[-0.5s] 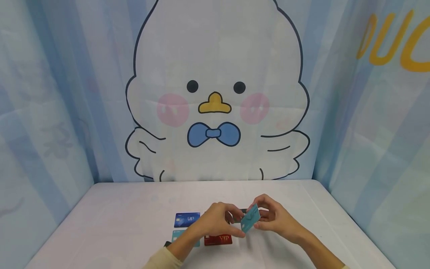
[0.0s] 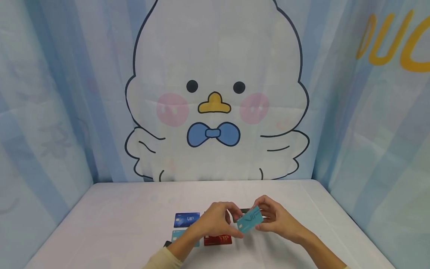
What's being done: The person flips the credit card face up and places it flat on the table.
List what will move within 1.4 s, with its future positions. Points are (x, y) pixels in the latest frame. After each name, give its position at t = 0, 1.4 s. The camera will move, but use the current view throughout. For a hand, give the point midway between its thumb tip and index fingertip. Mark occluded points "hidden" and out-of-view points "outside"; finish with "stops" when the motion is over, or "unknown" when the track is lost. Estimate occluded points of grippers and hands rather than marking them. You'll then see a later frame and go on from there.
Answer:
teal credit card: (250, 220) (249, 232)
right hand: (255, 214) (256, 232)

